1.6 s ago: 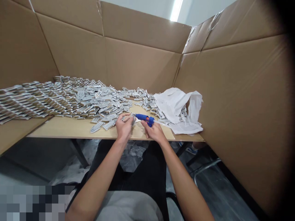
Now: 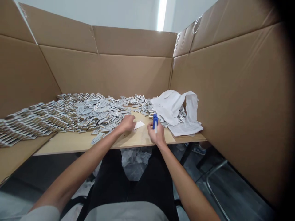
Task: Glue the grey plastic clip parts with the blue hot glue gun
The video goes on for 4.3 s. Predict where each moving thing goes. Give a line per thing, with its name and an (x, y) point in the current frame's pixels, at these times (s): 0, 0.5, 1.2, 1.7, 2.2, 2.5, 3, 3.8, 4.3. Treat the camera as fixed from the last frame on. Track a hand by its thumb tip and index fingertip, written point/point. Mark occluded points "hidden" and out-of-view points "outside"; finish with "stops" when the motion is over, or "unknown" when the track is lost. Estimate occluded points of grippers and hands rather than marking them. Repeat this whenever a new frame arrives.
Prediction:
blue hot glue gun: (155, 121) (147, 124) (149, 123) (148, 125) (148, 124) (155, 119) (154, 120) (153, 121) (151, 121)
grey plastic clip parts: hidden hidden (138, 109) (136, 125) (134, 126) (136, 126) stops
left hand: (134, 124)/(135, 122) (137, 116)/(138, 114) (138, 112)/(139, 110) (138, 123)/(135, 122) (138, 129)/(132, 120) (143, 129)/(137, 122) (144, 128)/(138, 124) (141, 130)/(140, 124) (141, 129)/(140, 125)
right hand: (148, 125)/(150, 124) (145, 132)/(147, 127) (151, 132)/(149, 126) (151, 133)/(149, 127) (152, 134)/(149, 127) (149, 127)/(150, 124) (143, 126)/(149, 124) stops

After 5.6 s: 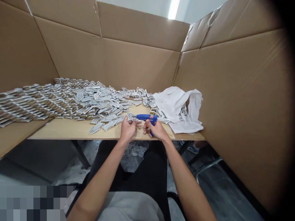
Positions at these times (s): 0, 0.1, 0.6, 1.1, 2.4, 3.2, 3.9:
left hand: (139, 119)/(134, 118) (139, 119)/(135, 118) (140, 119)/(136, 118) (140, 119)/(136, 118) (138, 117)/(134, 118) (134, 118)/(128, 117) (134, 118)/(128, 116)
right hand: (145, 120)/(145, 128) (145, 120)/(145, 127) (144, 120)/(146, 129) (143, 120)/(146, 128) (151, 116)/(148, 124) (144, 119)/(145, 129) (143, 120)/(145, 128)

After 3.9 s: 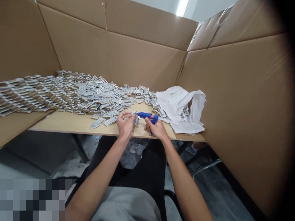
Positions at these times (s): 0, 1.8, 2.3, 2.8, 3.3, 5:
blue hot glue gun: (148, 116) (164, 113) (164, 112) (143, 119) (150, 117) (156, 119)
grey plastic clip parts: (134, 118) (113, 83) hidden hidden hidden hidden
grey plastic clip parts: hidden hidden hidden hidden (145, 106) (134, 116)
left hand: (136, 115)/(130, 113) (116, 86)/(114, 82) (140, 109)/(141, 104) (142, 106)/(142, 103) (146, 108)/(145, 107) (138, 116)/(136, 120)
right hand: (145, 118)/(146, 126) (159, 111)/(156, 118) (159, 118)/(161, 115) (144, 127)/(143, 123) (151, 126)/(148, 121) (155, 127)/(154, 122)

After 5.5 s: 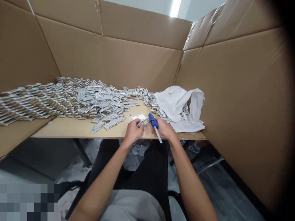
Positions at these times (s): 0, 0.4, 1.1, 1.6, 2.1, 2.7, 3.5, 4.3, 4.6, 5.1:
blue hot glue gun: (153, 121) (157, 114) (154, 114) (155, 113) (156, 113) (151, 114) (151, 118) stops
grey plastic clip parts: (143, 123) (142, 122) (143, 124) (142, 121) (141, 120) (140, 120) (135, 118) stops
left hand: (143, 124)/(144, 125) (144, 123)/(142, 119) (146, 121)/(145, 123) (145, 120)/(143, 121) (146, 121)/(143, 116) (145, 120)/(141, 118) (144, 118)/(136, 117) stops
right hand: (154, 129)/(153, 126) (151, 123)/(152, 119) (149, 121)/(150, 118) (149, 118)/(152, 118) (148, 119)/(151, 118) (149, 120)/(150, 118) (150, 118)/(148, 128) (147, 119)/(150, 131) stops

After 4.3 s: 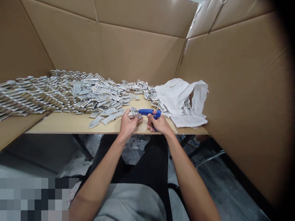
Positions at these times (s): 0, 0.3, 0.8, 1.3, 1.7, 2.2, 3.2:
blue hot glue gun: (150, 112) (150, 113) (150, 113) (144, 115) (156, 107) (151, 112) (149, 113)
left hand: (144, 114)/(137, 113) (144, 114)/(137, 113) (143, 114)/(136, 113) (142, 114)/(136, 112) (139, 112)/(133, 113) stops
right hand: (147, 113)/(149, 126) (146, 113)/(149, 127) (146, 113)/(149, 127) (138, 118)/(143, 121) (152, 108)/(153, 116) (147, 113)/(151, 123) (144, 116)/(151, 125)

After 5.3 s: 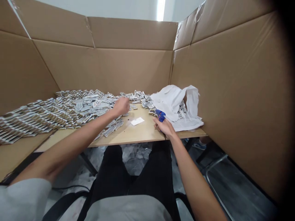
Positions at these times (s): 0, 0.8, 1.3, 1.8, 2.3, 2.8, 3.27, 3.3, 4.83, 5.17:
blue hot glue gun: (160, 115) (160, 122) (162, 117) (160, 114) (153, 118) (158, 115) (153, 120) (153, 120) (150, 121) (150, 118)
grey plastic clip parts: hidden (136, 109) (140, 111) (146, 120) (146, 122) (142, 119) (140, 118) stops
left hand: (128, 104)/(128, 104) (137, 113)/(137, 110) (138, 113)/(138, 113) (151, 122)/(148, 122) (152, 128)/(150, 123) (147, 120)/(145, 121) (145, 120)/(141, 119) (145, 121)/(142, 119) (145, 121)/(142, 120) (142, 120)/(138, 121)
right hand: (153, 117)/(156, 122) (161, 129)/(160, 124) (160, 123)/(160, 123) (154, 117)/(156, 120) (149, 121)/(152, 123) (151, 116)/(153, 121) (148, 122)/(150, 126) (148, 122)/(150, 125) (145, 124)/(147, 125) (145, 121)/(149, 122)

